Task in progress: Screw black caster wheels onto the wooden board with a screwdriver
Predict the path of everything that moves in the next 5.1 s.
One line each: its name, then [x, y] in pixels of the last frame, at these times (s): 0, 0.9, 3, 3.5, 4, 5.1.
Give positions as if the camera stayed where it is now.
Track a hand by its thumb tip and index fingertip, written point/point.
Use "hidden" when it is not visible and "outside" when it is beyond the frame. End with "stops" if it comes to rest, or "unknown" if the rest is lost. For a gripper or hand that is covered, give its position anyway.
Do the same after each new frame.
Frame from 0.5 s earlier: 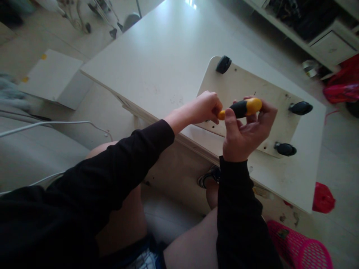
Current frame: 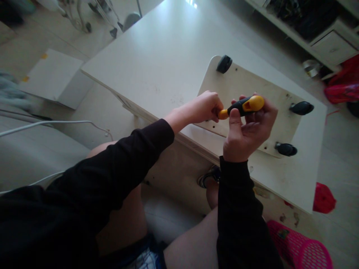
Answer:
yellow and black screwdriver: [236, 109] [244, 115] [284, 126] [280, 126] [277, 126] [282, 129]
left hand: [216, 120]/[216, 122] [212, 117]/[219, 114] [206, 119]/[207, 122] [206, 118]/[206, 122] unknown
right hand: [231, 112]/[251, 97] [241, 111]/[263, 95] [307, 116]/[317, 120] [301, 114]/[310, 118] [298, 114]/[307, 118] [334, 119]/[320, 126]

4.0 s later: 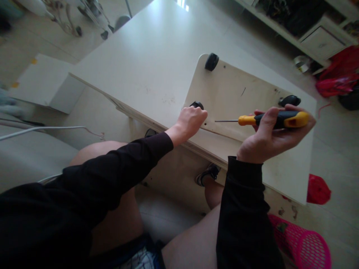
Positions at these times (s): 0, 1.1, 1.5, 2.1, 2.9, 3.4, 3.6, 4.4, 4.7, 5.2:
yellow and black screwdriver: [261, 120] [268, 122] [266, 121] [298, 116] [275, 116] [282, 120] [276, 120] [231, 111] [220, 110] [216, 107]
right hand: [278, 106]/[287, 110] [312, 110]/[303, 118] [307, 106]/[297, 117] [327, 112]/[336, 115] [281, 109]/[295, 107] [304, 114]/[311, 117] [299, 112]/[305, 116] [223, 113]/[245, 99] [212, 113]/[231, 99] [207, 111]/[224, 97]

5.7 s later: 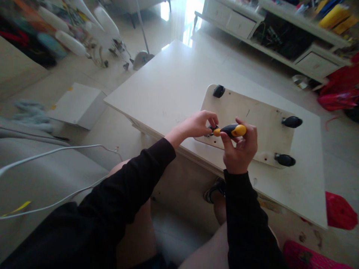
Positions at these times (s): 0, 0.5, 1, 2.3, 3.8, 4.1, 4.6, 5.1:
left hand: [209, 131]/[217, 128] [211, 134]/[216, 136] [210, 134]/[216, 135] [212, 134]/[218, 128] [212, 133]/[217, 129] [212, 133]/[218, 129] [213, 134]/[218, 129] [213, 132]/[215, 130]
right hand: [218, 134]/[235, 120] [220, 136]/[238, 119] [225, 134]/[242, 117] [218, 134]/[235, 119] [216, 134]/[241, 120] stops

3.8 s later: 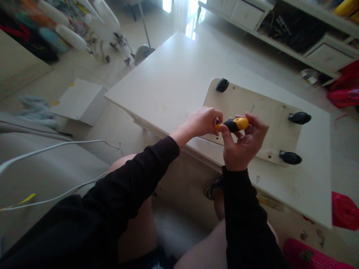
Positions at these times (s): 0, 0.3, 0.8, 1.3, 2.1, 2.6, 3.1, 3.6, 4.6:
left hand: [214, 129]/[219, 125] [214, 129]/[221, 125] [215, 131]/[221, 125] [215, 128]/[218, 126] [201, 132]/[205, 132] [202, 133]/[205, 135] [203, 134]/[204, 137] stops
right hand: [218, 129]/[245, 114] [220, 129]/[246, 115] [221, 127]/[248, 116] [219, 127]/[245, 115] [229, 133]/[251, 112] [227, 129]/[250, 118] [228, 129]/[246, 113] stops

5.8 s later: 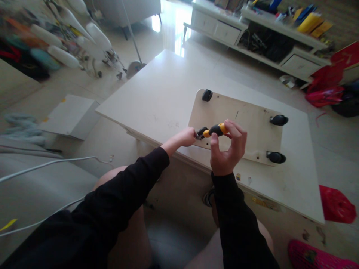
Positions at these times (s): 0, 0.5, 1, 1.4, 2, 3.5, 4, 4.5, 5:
yellow and black screwdriver: [213, 132] [213, 130] [214, 131] [214, 132] [215, 132] [237, 134] [241, 133] [264, 137] [284, 140]
left hand: [195, 140]/[195, 144] [194, 141]/[195, 144] [195, 141]/[196, 144] [194, 141]/[195, 144] [195, 141]/[196, 143] [196, 132]/[197, 133] [198, 132]/[200, 132] [201, 132]/[202, 133] [200, 131]/[204, 125]
right hand: [216, 135]/[224, 122] [215, 135]/[224, 121] [217, 135]/[225, 119] [216, 134]/[225, 120] [217, 136]/[227, 120] [246, 136]/[268, 129] [254, 136]/[275, 129] unknown

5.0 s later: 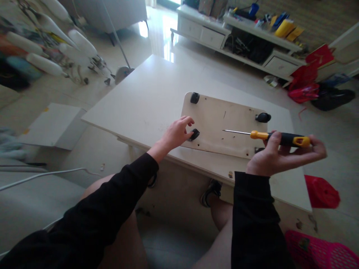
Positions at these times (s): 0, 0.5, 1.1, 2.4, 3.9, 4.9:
yellow and black screwdriver: [266, 137] [269, 136] [262, 137] [241, 135] [239, 136] [248, 128]
left hand: [190, 133]/[193, 127] [190, 132]/[195, 128] [190, 133]/[195, 129] [202, 136]/[202, 136] [196, 137]/[200, 134] [196, 135]/[200, 132]
right hand: [268, 136]/[303, 135] [265, 138]/[301, 134] [258, 135]/[287, 130] [258, 133]/[275, 135] [255, 131]/[274, 136] [248, 126]/[266, 119]

